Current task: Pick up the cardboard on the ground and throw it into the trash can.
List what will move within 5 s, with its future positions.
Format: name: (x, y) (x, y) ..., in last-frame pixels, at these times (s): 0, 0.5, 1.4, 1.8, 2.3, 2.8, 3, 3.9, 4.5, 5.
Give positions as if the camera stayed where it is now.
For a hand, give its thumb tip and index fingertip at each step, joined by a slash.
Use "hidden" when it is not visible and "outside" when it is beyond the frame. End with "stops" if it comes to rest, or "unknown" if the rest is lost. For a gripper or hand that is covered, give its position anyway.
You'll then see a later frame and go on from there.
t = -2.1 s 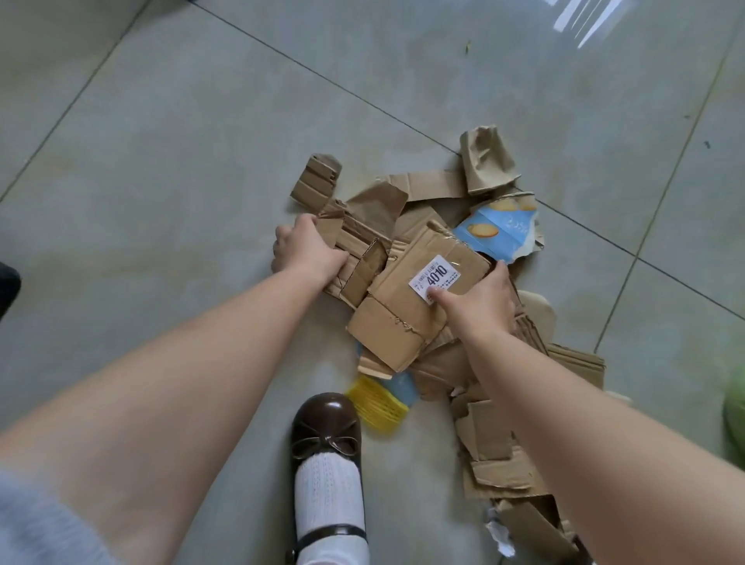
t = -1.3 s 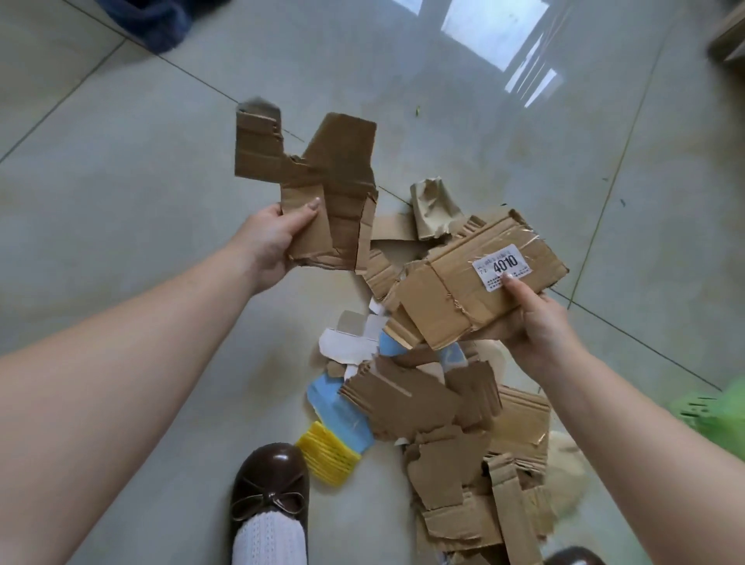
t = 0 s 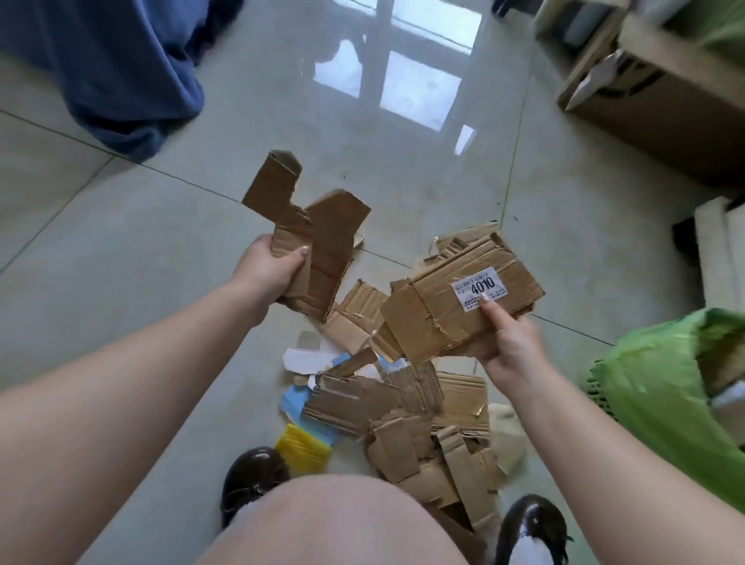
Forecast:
notched brown cardboard pieces: (312, 239) outside outside outside outside outside hidden hidden hidden hidden
cardboard bunch with 4010 label: (460, 296) outside outside outside outside outside outside hidden hidden hidden
cardboard scraps with white serrated patch: hidden hidden hidden hidden hidden (369, 369) (369, 369) (361, 340) (322, 324) (346, 365)
square corrugated cardboard bunch: (417, 387) (417, 387) (417, 387) (417, 387) (417, 387) (417, 387) (417, 387) (455, 342) (403, 427) (383, 439)
left hand: (305, 244)/(297, 245) outside outside outside outside (422, 320)/(412, 300) (376, 341)/(364, 312) (360, 316)/(360, 306) (304, 294)/(323, 284) (336, 370)/(323, 357)
right hand: (474, 301)/(478, 296) outside outside outside outside (536, 390)/(535, 340) (458, 395)/(469, 357) (455, 354)/(473, 331) (413, 424)/(414, 436) (392, 436)/(406, 432)

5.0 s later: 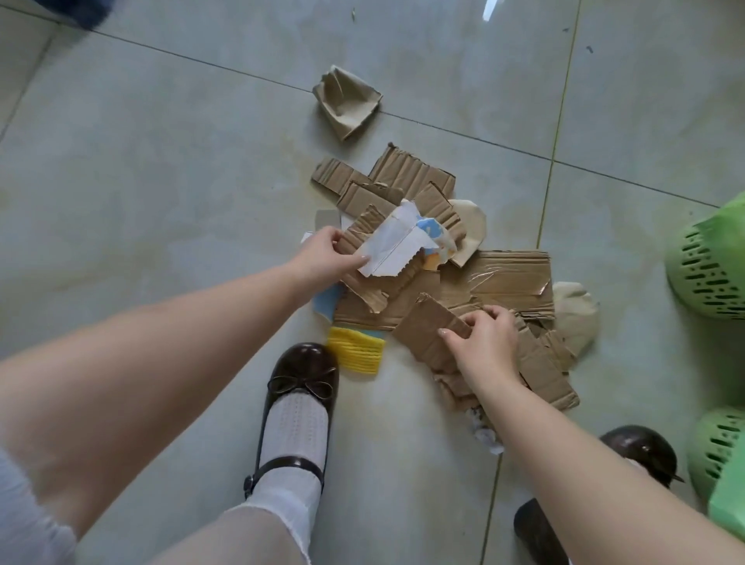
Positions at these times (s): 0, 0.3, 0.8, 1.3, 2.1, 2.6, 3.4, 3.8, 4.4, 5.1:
cardboard scraps with white serrated patch: (382, 250) (401, 244) (392, 227) (339, 194) (362, 177) (380, 179) (392, 148) (418, 148) (426, 136) outside
square corrugated cardboard bunch: (431, 331) (437, 319) (499, 283) (408, 292) (441, 233) (423, 236) (460, 224) (466, 216) (504, 229) outside
left hand: (371, 259)/(354, 247) (393, 246)/(368, 236) (379, 236)/(366, 222) (320, 203)/(317, 192) (346, 185)/(337, 173) (367, 187)/(358, 162) (379, 168)/(385, 156) (406, 172)/(413, 160) (415, 158)/(421, 145) outside
right hand: (442, 326)/(456, 321) (446, 316)/(463, 307) (507, 284)/(509, 276) (418, 286)/(425, 283) (449, 235)/(463, 217) (429, 230)/(446, 221) (468, 225)/(473, 219) (475, 219)/(480, 215) (514, 231)/(522, 227) outside

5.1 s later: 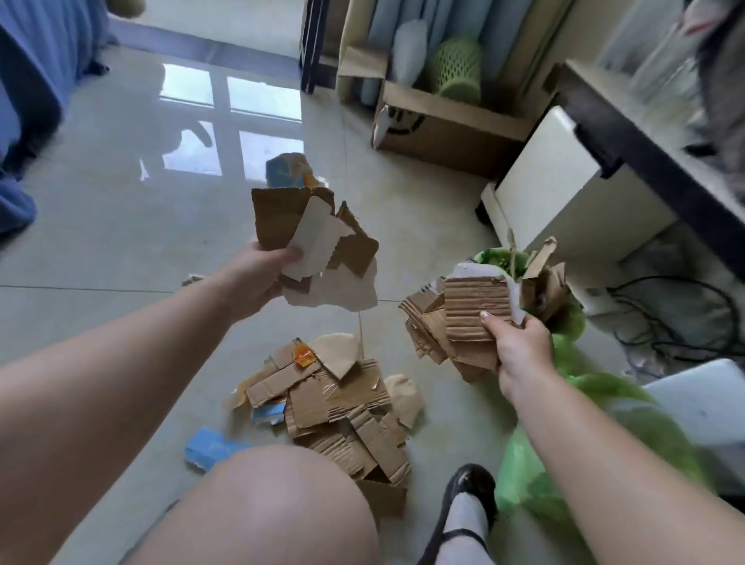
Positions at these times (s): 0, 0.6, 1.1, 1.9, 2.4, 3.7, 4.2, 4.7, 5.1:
cardboard scraps with white serrated patch: (314, 239) (572, 226) (559, 244) (541, 276) (534, 285) hidden (514, 301) stops
square corrugated cardboard bunch: (471, 315) (672, 309) (600, 274) (563, 283) (559, 284) hidden (530, 316) hidden hidden
taped rectangular cardboard bunch: (343, 391) (343, 391) (343, 391) hidden hidden (350, 391) (333, 372) (285, 378) (293, 370)
beige paper and cardboard scraps: (403, 398) (403, 398) (403, 398) (403, 398) (403, 398) (403, 390) (423, 367) (339, 349) (355, 344)
left hand: (311, 256)/(309, 235) (562, 242)/(578, 228) (550, 240)/(553, 218) (557, 272)/(545, 246) (531, 294)/(521, 274) (335, 417)/(325, 375) (324, 377)/(318, 376) (272, 387)/(259, 386) (278, 378)/(268, 373)
right hand: (477, 312)/(491, 308) (686, 310)/(691, 311) (620, 271)/(623, 273) (575, 272)/(575, 258) (560, 288)/(580, 262) (398, 400)/(418, 383) (427, 365)/(427, 366) (338, 347)/(346, 348) (354, 343)/(372, 334)

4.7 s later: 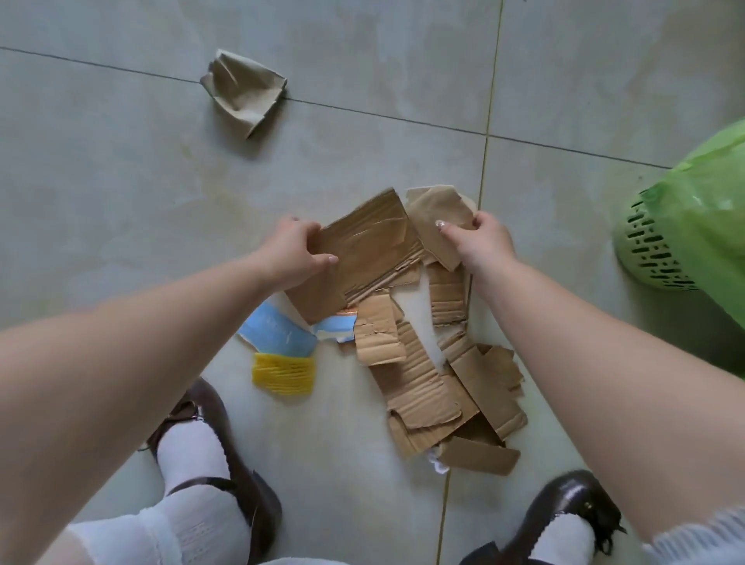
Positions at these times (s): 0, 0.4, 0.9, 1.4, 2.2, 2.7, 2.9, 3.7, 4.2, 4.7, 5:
taped rectangular cardboard bunch: (355, 250) (366, 242) (342, 259) (386, 384) (338, 310) (370, 255) (370, 252) hidden hidden outside outside
beige paper and cardboard scraps: (440, 221) (467, 218) (527, 352) (474, 390) (503, 334) (439, 285) (440, 285) outside outside outside outside
left hand: (335, 260)/(319, 254) (344, 249)/(331, 238) (331, 255)/(310, 243) (385, 383)/(374, 371) (324, 288)/(327, 283) (354, 257)/(345, 246) (352, 254)/(345, 242) outside outside outside outside
right hand: (439, 218)/(450, 219) (466, 215)/(497, 205) (520, 349)/(527, 348) (476, 385)/(489, 384) (497, 323)/(508, 326) (438, 279)/(458, 275) (443, 279)/(462, 277) outside outside outside outside

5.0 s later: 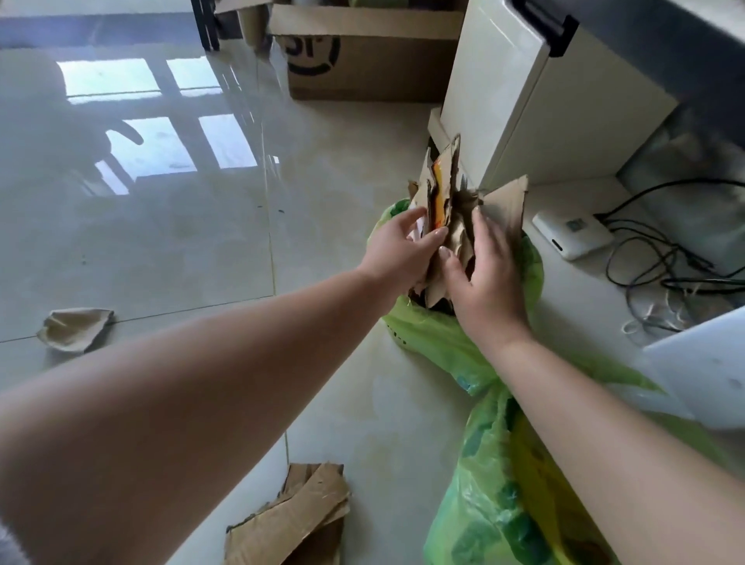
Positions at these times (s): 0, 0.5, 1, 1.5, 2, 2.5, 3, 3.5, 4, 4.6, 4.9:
taped rectangular cardboard bunch: (442, 210) (452, 219) (423, 251) stops
beige paper and cardboard scraps: (468, 239) (483, 230) (458, 269) hidden hidden hidden hidden hidden hidden hidden hidden
long cardboard strip bunch: (289, 517) (289, 517) (289, 517) (308, 509) (292, 496) (223, 427) (133, 386) (61, 407) (48, 415) (45, 415) (32, 422)
creased cardboard with folded flap: (322, 545) (322, 545) (322, 545) (316, 555) (310, 537) (272, 488) (110, 494) (72, 522) (47, 536) (51, 539) (72, 518)
light blue printed card scrap: (111, 524) (111, 524) (111, 524) (111, 524) (111, 524) (111, 524) (111, 524) hidden hidden outside outside
left hand: (446, 228)/(420, 206) (429, 255)/(429, 231) (336, 331)/(343, 308) (280, 559)/(275, 492) (262, 540)/(265, 503) (197, 452)/(202, 433) (120, 421)/(105, 406) (46, 438)/(37, 427) (41, 437)/(37, 430) (40, 439)/(33, 434) (28, 444)/(28, 435)
right hand: (444, 246)/(478, 206) (450, 262)/(451, 248) (365, 370)/(378, 316) outside/(361, 542) (313, 546)/(334, 529) (250, 536)/(262, 508) (103, 553)/(101, 530) (85, 544)/(105, 531) outside/(80, 554) outside outside/(86, 549)

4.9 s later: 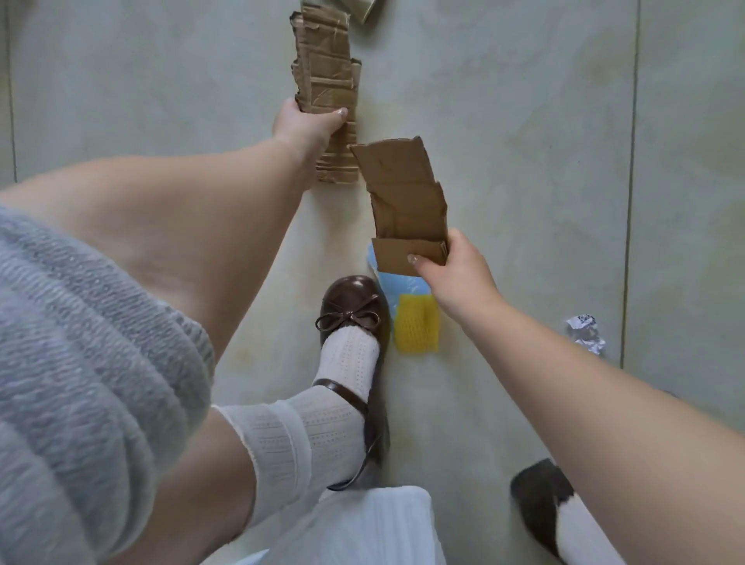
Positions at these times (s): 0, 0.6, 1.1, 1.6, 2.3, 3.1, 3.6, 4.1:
long cardboard strip bunch: (326, 93) (251, 169) (241, 162) outside outside hidden hidden hidden
creased cardboard with folded flap: (405, 207) (369, 246) (339, 225) outside outside hidden hidden hidden
crumpled tan paper: (359, 8) (359, 8) (359, 8) (359, 8) outside hidden hidden hidden
light blue printed card scrap: (396, 283) (396, 312) (376, 302) (393, 33) (443, 8) hidden outside outside
yellow foam net sleeve: (417, 323) (412, 337) (382, 339) (387, 313) (387, 313) hidden hidden hidden
left hand: (349, 112)/(332, 107) (305, 157)/(284, 147) (285, 172)/(270, 171) outside outside unknown
right hand: (411, 252)/(421, 240) (377, 284)/(398, 277) (373, 258)/(389, 240) outside outside unknown

